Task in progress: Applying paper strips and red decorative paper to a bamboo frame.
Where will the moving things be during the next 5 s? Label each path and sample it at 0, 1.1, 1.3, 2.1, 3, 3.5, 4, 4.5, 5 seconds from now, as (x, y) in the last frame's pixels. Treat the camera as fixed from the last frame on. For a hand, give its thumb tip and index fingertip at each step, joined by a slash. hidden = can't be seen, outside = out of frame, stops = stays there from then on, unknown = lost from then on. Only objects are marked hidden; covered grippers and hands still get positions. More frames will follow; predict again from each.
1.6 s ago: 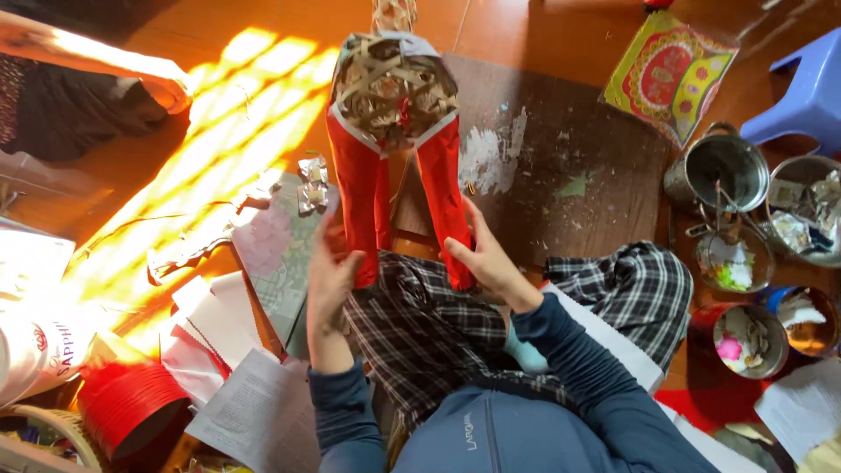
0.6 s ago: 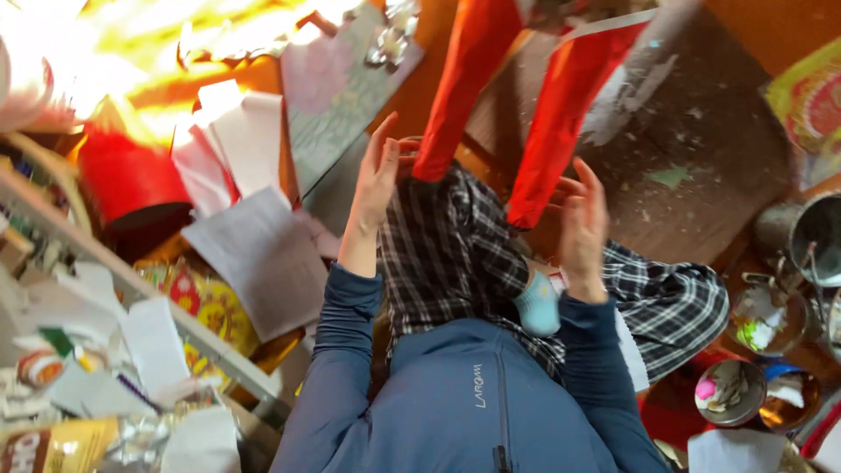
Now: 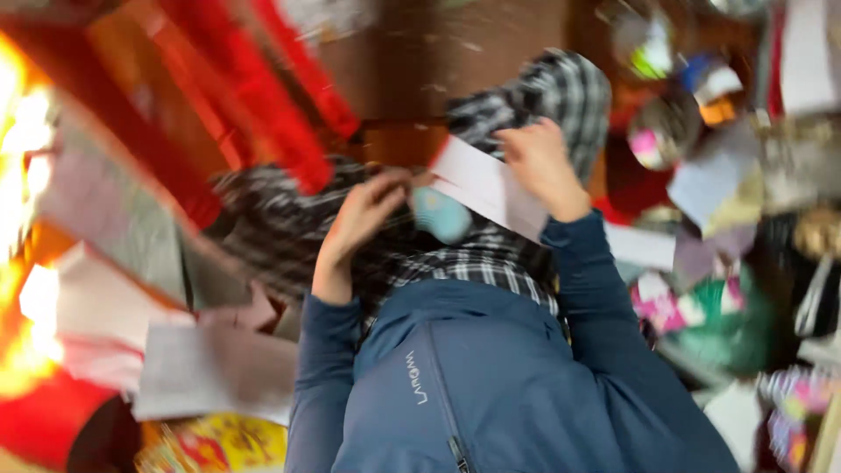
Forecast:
long serrated paper strip: (506, 194) (508, 197) (497, 198) (533, 216) (530, 205) stops
stack of short paper strips: hidden hidden hidden hidden hidden (441, 145) (447, 38) (377, 14) (387, 28)
left hand: (400, 195)/(406, 177) (376, 118)/(374, 104) (367, 117)/(367, 101) (482, 194)/(480, 188) (458, 176)/(440, 178) (440, 118)/(436, 126) (407, 112)/(405, 107) (375, 80)/(377, 76) (384, 86)/(382, 83)
right hand: (507, 155)/(498, 137) (518, 182)/(514, 163) (530, 192)/(521, 181) (501, 196)/(501, 190) (480, 168)/(478, 174) (457, 160)/(447, 142) outside outside outside

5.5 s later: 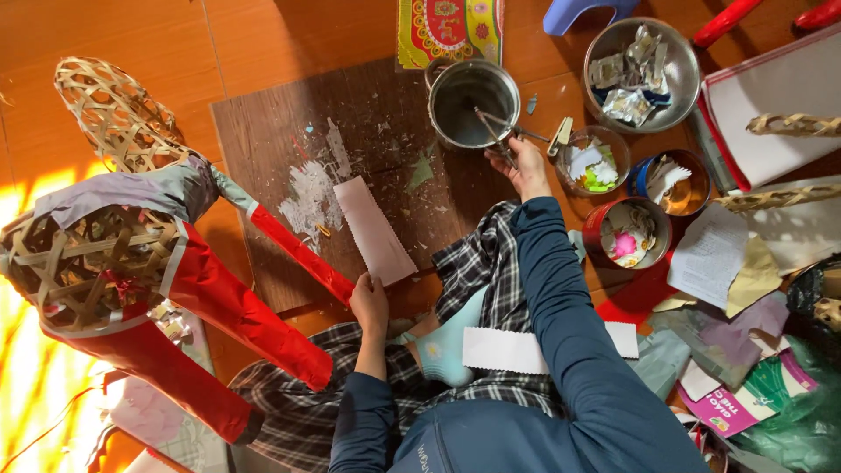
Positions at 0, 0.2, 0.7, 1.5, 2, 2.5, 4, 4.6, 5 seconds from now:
stack of short paper strips: (374, 233) (372, 229) (370, 237) (364, 245) (366, 245) (353, 240) (364, 235) (367, 246) (364, 256)
thin glue brush: (490, 129) (490, 129) (479, 128) (415, 212) (379, 259) (428, 308) (392, 210) (476, 134) (476, 134)
right hand: (513, 134)/(509, 137) (537, 142)/(539, 140) (491, 175)/(485, 152) (415, 243)/(401, 228) (417, 282)/(397, 266) (457, 331)/(439, 312) (414, 239)/(396, 218) (428, 234)/(423, 232) (406, 293)/(399, 294)

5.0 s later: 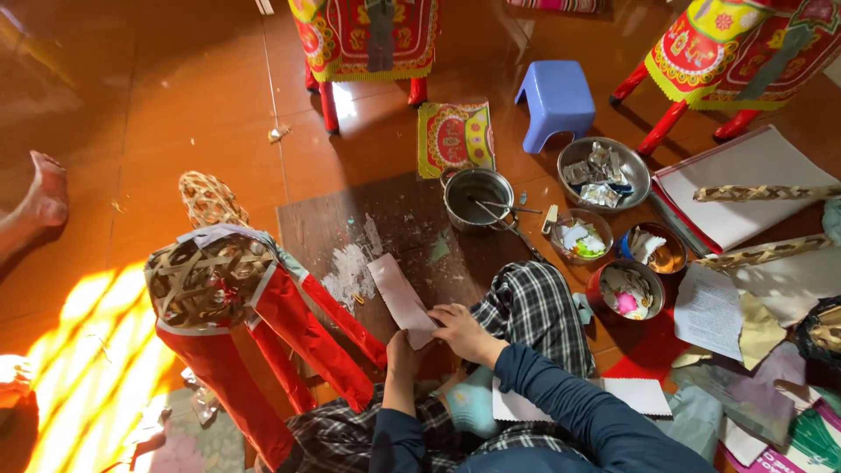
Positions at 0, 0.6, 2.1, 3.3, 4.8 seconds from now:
bamboo horse frame with red legs: (243, 296) (243, 296) (243, 296) (222, 312) (234, 287)
stack of short paper strips: (402, 300) (404, 293) (334, 300) (334, 300) (397, 280)
short red serrated paper strip: hidden hidden (229, 326) (229, 322) (226, 302)
left hand: (408, 322)/(409, 326) (423, 329)/(419, 330) (156, 370)/(175, 370) (131, 362)/(170, 354) (414, 323)/(419, 320)
right hand: (438, 333)/(433, 334) (428, 332)/(423, 309) (277, 269)/(281, 280) (289, 284)/(278, 258) (426, 329)/(423, 317)

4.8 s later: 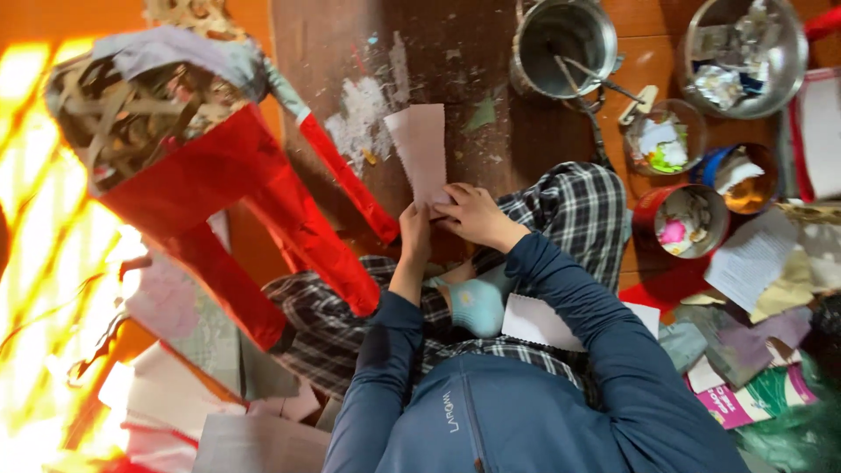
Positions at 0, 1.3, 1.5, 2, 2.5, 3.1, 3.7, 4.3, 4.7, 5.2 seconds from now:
stack of short paper strips: (422, 158) (425, 152) (419, 155) (418, 154) (426, 157) (426, 154) (430, 156) (427, 165) (429, 163) (419, 175)
thin glue brush: (572, 81) (484, 107) (428, 142) (445, 195) (475, 222) (492, 208) (454, 133) (536, 53) (561, 100) (561, 100)
left hand: (426, 204)/(432, 200) (431, 196)/(426, 189) (430, 198)/(426, 193) (428, 198)/(431, 193) (425, 196)/(431, 187) (428, 192)/(432, 186) (434, 203)/(438, 197) (421, 203)/(435, 197) (429, 208)/(438, 205) (426, 220)/(411, 208)
right hand: (442, 219)/(440, 204) (511, 138)/(501, 132) (469, 163)/(452, 152) (487, 217)/(465, 202) (513, 255)/(494, 236) (526, 247)/(512, 221) (479, 176)/(469, 150) (544, 112)/(535, 88) (457, 218)/(449, 218) (445, 221)/(450, 221)

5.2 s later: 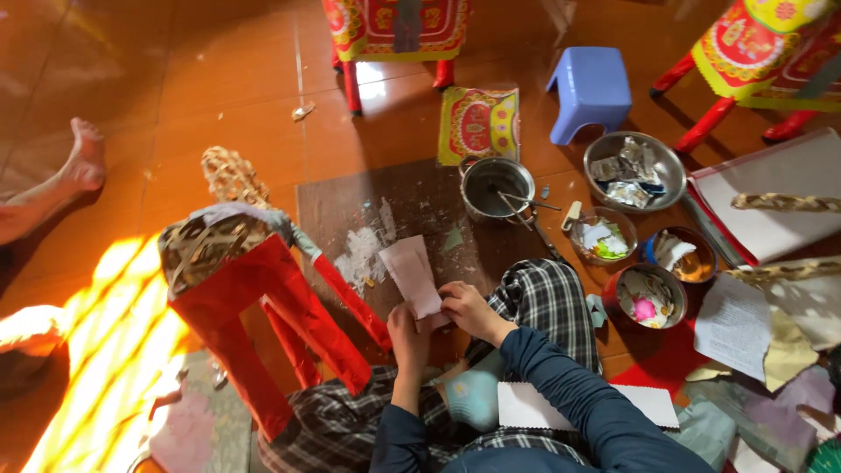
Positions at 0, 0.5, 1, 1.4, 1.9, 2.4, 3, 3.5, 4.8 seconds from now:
bamboo horse frame with red legs: (250, 269) (250, 269) (250, 269) (250, 269) (250, 269) (256, 290) (254, 291) (255, 289) (240, 274)
stack of short paper strips: (413, 276) (366, 282) (366, 282) (366, 282) (366, 282) (366, 282) (366, 282) (366, 282) (423, 277)
short red serrated paper strip: hidden (391, 324) (207, 276) (217, 290) (217, 293) (224, 286) (229, 284) (236, 278) (225, 269)
left hand: (423, 313)/(410, 305) (349, 368)/(349, 364) (123, 350)/(78, 331) (155, 345)/(141, 316) (158, 344)/(142, 322) (168, 333)/(168, 309) (178, 331)/(175, 305) (151, 345)/(166, 324) (436, 317)/(417, 307)
right hand: (439, 312)/(442, 310) (424, 299)/(416, 289) (277, 222)/(278, 239) (275, 244)/(266, 227) (269, 247)/(259, 239) (270, 248)/(257, 237) (270, 244)/(261, 231) (278, 250)/(276, 224) (518, 222)/(515, 203)

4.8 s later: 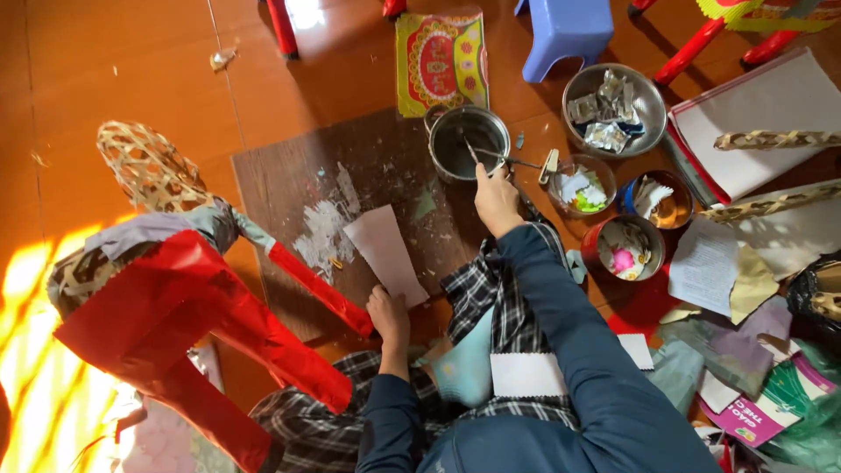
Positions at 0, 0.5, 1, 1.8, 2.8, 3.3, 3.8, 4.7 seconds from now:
stack of short paper strips: (386, 254) (390, 253) (389, 251) (377, 255) (386, 256) (384, 258) (386, 272) (345, 270)
thin glue brush: (473, 155) (453, 171) (413, 214) (395, 290) (347, 251) (345, 257) (458, 182) (389, 242)
left hand: (405, 295)/(383, 288) (399, 286)/(388, 285) (400, 289)/(391, 277) (388, 287)/(387, 279) (391, 296)/(391, 294) (392, 297)/(390, 296) (386, 298)/(386, 300) (329, 355)/(325, 354)
right hand: (484, 186)/(479, 164) (473, 205)/(468, 199) (448, 229)/(438, 221) (445, 303)/(433, 295) (400, 272)/(381, 258) (398, 275)/(379, 262) (476, 185)/(469, 189) (369, 300)/(349, 291)

